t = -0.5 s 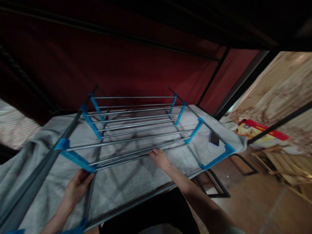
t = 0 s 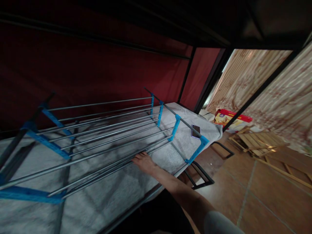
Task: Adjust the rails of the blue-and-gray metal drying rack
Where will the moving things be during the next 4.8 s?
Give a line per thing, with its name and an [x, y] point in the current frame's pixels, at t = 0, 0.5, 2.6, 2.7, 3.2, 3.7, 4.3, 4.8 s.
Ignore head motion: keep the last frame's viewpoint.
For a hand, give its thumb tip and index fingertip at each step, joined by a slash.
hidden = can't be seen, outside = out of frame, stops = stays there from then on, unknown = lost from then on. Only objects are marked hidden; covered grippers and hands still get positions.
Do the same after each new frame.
gray metal rail: [122, 146] [122, 146] [117, 152] [115, 153] [125, 146] [122, 144] [129, 142] [131, 139]
right hand: [134, 165]/[133, 163] [145, 155]/[142, 153] [84, 167]/[75, 164] [84, 168]/[75, 164] [80, 165]/[77, 162] [136, 141]/[131, 139] [174, 119]/[173, 120] [175, 116]/[174, 121]

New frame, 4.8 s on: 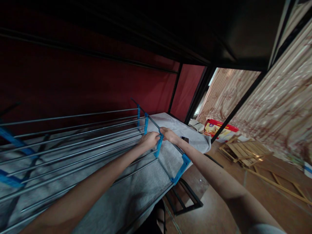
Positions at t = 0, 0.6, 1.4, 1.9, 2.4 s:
gray metal rail: [102, 161] [101, 160] [93, 164] stops
gray metal rail: [105, 172] [105, 172] [105, 172] [101, 170] [97, 169]

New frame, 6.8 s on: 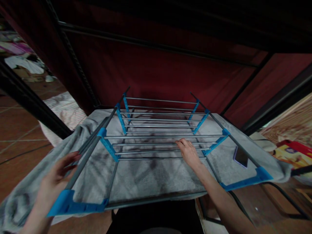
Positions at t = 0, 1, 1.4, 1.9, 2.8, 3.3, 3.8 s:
left hand: [96, 160]/[92, 150] [115, 148]/[116, 140] [116, 151]/[118, 147] [118, 149]/[119, 148] [116, 151]/[119, 149] [116, 151]/[116, 151] unknown
right hand: [180, 147]/[175, 143] [111, 151]/[114, 143] [107, 152]/[115, 148] [113, 150]/[116, 150] [113, 150]/[115, 151] [112, 150]/[115, 149] [121, 146]/[119, 141]

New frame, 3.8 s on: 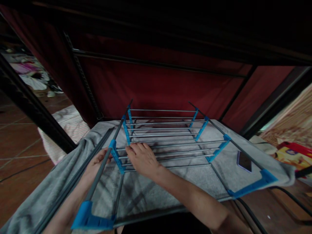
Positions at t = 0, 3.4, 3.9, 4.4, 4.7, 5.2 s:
right hand: [130, 156]/[127, 152] [186, 164]/[185, 165] [186, 164]/[185, 165] [195, 163]/[192, 160] [212, 164]/[211, 158] [209, 161]/[207, 158]

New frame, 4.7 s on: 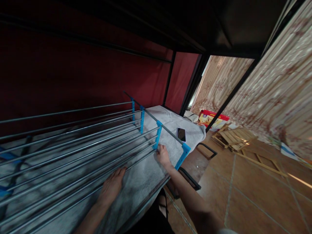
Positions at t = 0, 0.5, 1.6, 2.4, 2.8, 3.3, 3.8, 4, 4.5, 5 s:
gray metal rail: [102, 175] [103, 174] [109, 174] [109, 175] [110, 175] [112, 174] stops
left hand: [117, 178]/[125, 170] [118, 176]/[125, 169] [152, 149]/[155, 149] stops

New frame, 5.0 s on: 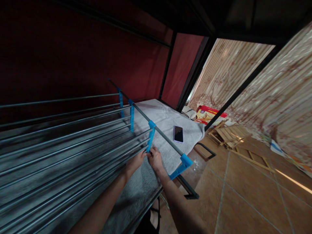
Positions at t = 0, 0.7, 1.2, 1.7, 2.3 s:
gray metal rail: [94, 183] [94, 183] [95, 182] [92, 184] [86, 187]
left hand: [145, 154]/[146, 149] [145, 154]/[146, 150] [145, 154]/[146, 150] [146, 154]/[146, 151] [138, 162]/[139, 154]

